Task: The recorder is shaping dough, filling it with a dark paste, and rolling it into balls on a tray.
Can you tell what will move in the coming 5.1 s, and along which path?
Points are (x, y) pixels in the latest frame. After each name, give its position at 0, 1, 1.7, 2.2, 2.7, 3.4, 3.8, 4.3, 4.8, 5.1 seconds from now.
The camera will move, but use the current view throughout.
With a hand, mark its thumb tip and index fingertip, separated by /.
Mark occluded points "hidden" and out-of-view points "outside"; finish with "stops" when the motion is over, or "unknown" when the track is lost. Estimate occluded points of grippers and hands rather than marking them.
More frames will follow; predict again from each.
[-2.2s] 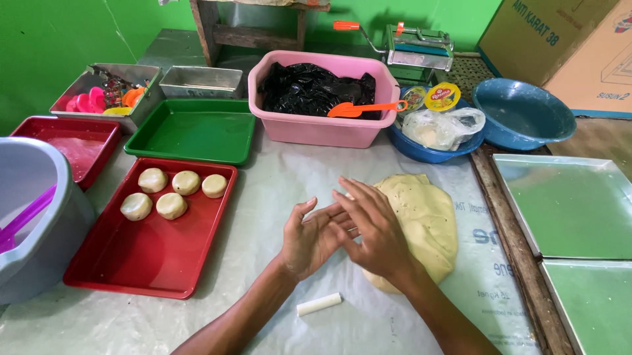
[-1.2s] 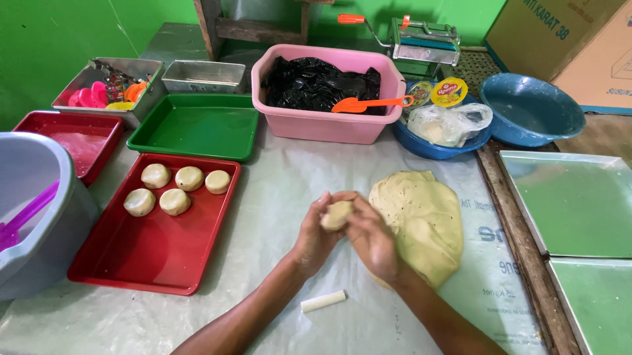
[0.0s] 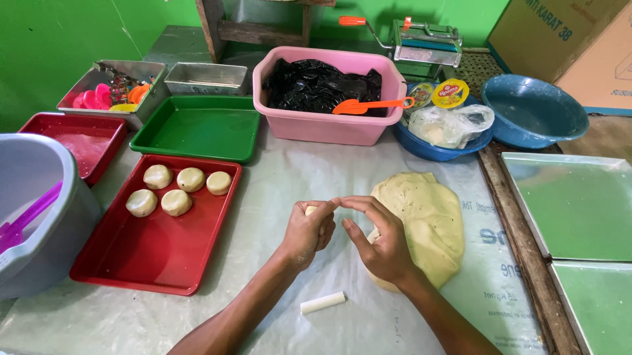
small pale dough ball: (313, 214) (362, 218) (336, 220) (323, 224) hidden hidden (352, 223) (354, 218) (330, 219) (365, 224)
left hand: (337, 198)/(319, 232) (309, 192)/(361, 216) (312, 172)/(348, 169) (297, 189)/(298, 148) (303, 200)/(298, 157) (315, 184)/(310, 149) (328, 202)/(345, 166) (332, 212)/(350, 177) (309, 183)/(312, 161) (372, 266)/(363, 176)
right hand: (343, 223)/(338, 206) (352, 217)/(347, 195) (317, 221)/(323, 178) (329, 219)/(313, 176) (315, 217)/(315, 195) (332, 211)/(326, 196) (351, 199)/(348, 176) (364, 181)/(360, 158) (341, 211)/(326, 182) (368, 197)/(362, 173)

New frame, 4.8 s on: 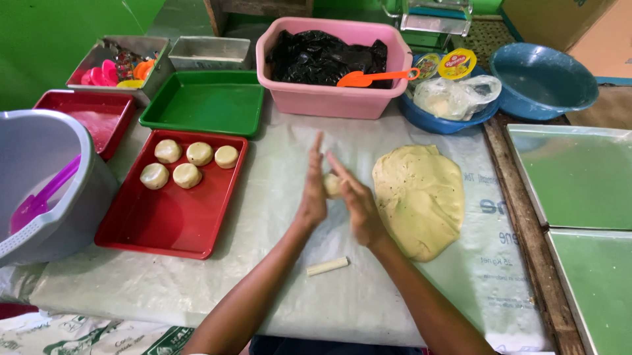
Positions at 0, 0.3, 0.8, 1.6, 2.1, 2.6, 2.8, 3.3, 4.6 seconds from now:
small pale dough ball: (333, 185) (366, 188) (356, 184) (365, 193) (329, 186) (331, 195) (341, 190) (383, 204) (347, 175)
left hand: (312, 150)/(316, 129) (371, 224)/(365, 141) (364, 189)/(343, 139) (367, 192)/(351, 149) (308, 153)/(300, 127) (321, 169)/(310, 124) (333, 173)/(320, 135) (400, 246)/(399, 173) (354, 171)/(341, 143)
right hand: (342, 175)/(328, 149) (370, 163)/(364, 141) (391, 173)/(361, 132) (400, 174)/(368, 138) (366, 199)/(336, 148) (338, 187)/(324, 171) (366, 186)/(335, 153) (417, 158)/(374, 142) (337, 192)/(346, 152)

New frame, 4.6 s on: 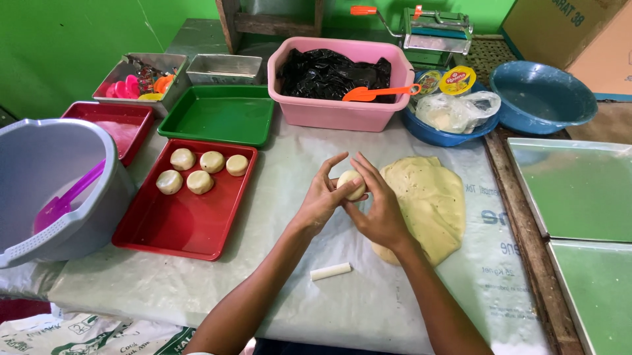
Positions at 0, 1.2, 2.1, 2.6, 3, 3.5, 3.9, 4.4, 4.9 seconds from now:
small pale dough ball: (351, 185) (344, 182) (338, 202) (337, 201) (329, 199) (329, 203) (328, 206) (330, 202) (340, 205)
left hand: (358, 182)/(345, 155) (346, 172)/(353, 167) (343, 179)/(349, 191) (337, 187)/(358, 176) (329, 170)/(346, 182) (331, 168)/(328, 200) (328, 162)/(324, 192) (334, 179)/(340, 178) (344, 195)/(356, 163)
right hand: (341, 201)/(350, 163) (356, 200)/(363, 154) (393, 209)/(388, 205) (339, 193)/(347, 190) (343, 189)/(343, 177) (351, 186)/(350, 171) stops

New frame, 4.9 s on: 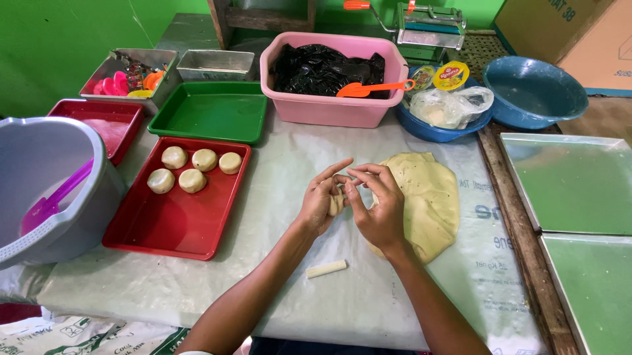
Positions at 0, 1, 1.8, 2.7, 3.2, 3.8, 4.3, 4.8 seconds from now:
small pale dough ball: (335, 202) (325, 203) (337, 187) (347, 175) (355, 174) (354, 176) (372, 186) (367, 184)
left hand: (338, 192)/(350, 159) (328, 166)/(327, 201) (316, 163)/(338, 175) (335, 162)/(344, 154) (366, 188)/(348, 158) (360, 176)/(359, 175) (356, 186)/(369, 194) (330, 166)/(341, 179)
right hand: (347, 183)/(347, 171) (345, 184)/(340, 178) (332, 194)/(335, 176) (353, 178)/(357, 175) (368, 179)/(366, 168) (370, 173)/(367, 163) (357, 182)/(356, 163) (348, 181)/(356, 161)

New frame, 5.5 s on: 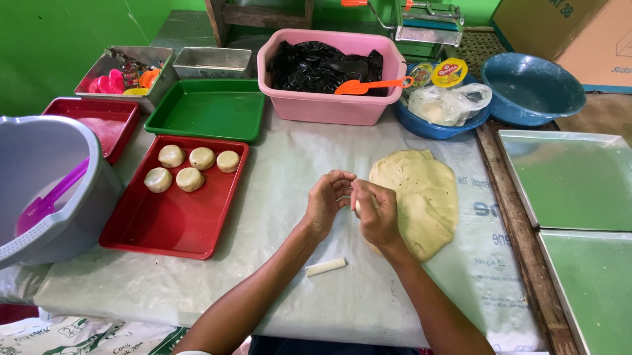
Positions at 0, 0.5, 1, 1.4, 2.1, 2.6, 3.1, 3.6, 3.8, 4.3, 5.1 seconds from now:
small pale dough ball: (358, 206) (334, 192) (334, 184) (321, 188) hidden hidden (345, 206) (379, 212) (379, 211) (378, 208) (366, 204)
left hand: (335, 170)/(354, 175) (321, 163)/(348, 162) (353, 175)/(355, 162) (323, 154)/(332, 187) (321, 163)/(357, 173) (290, 153)/(331, 153) (321, 198)/(328, 139) (382, 249)/(366, 162) (332, 228)/(339, 147) (397, 243)/(375, 163) (405, 265)/(391, 170)
right hand: (355, 183)/(351, 211) (329, 199)/(325, 180) (333, 202)/(344, 156) (336, 198)/(343, 161) (333, 193)/(333, 171) (307, 204)/(303, 177) (354, 186)/(344, 158) (402, 173)/(376, 139) (357, 182)/(324, 168) (419, 171)/(382, 136) (407, 158)/(372, 142)

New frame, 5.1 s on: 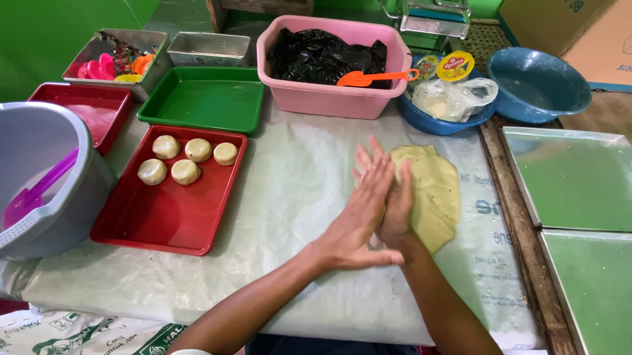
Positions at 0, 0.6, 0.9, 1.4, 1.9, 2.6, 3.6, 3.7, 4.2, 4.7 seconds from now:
small pale dough ball: (368, 199) (359, 197) (377, 205) (360, 199) (357, 198) (352, 197) (337, 196) (330, 196) (355, 172) (350, 179)
left hand: (408, 262)/(394, 165) (376, 199)/(347, 146) (399, 245)/(375, 157) (383, 210)/(351, 140) (356, 195)/(341, 125) (371, 197)/(355, 135) (320, 161)/(320, 134) (297, 150)/(308, 135) (345, 153)/(355, 182) (362, 178)/(361, 187)
right hand: (410, 153)/(374, 136) (411, 167)/(366, 139) (398, 162)/(362, 142) (406, 174)/(357, 143) (373, 189)/(343, 179) (368, 173)/(346, 153) (338, 200)/(330, 162) (324, 218)/(322, 166) (341, 180)/(359, 159) (341, 195)/(346, 152)

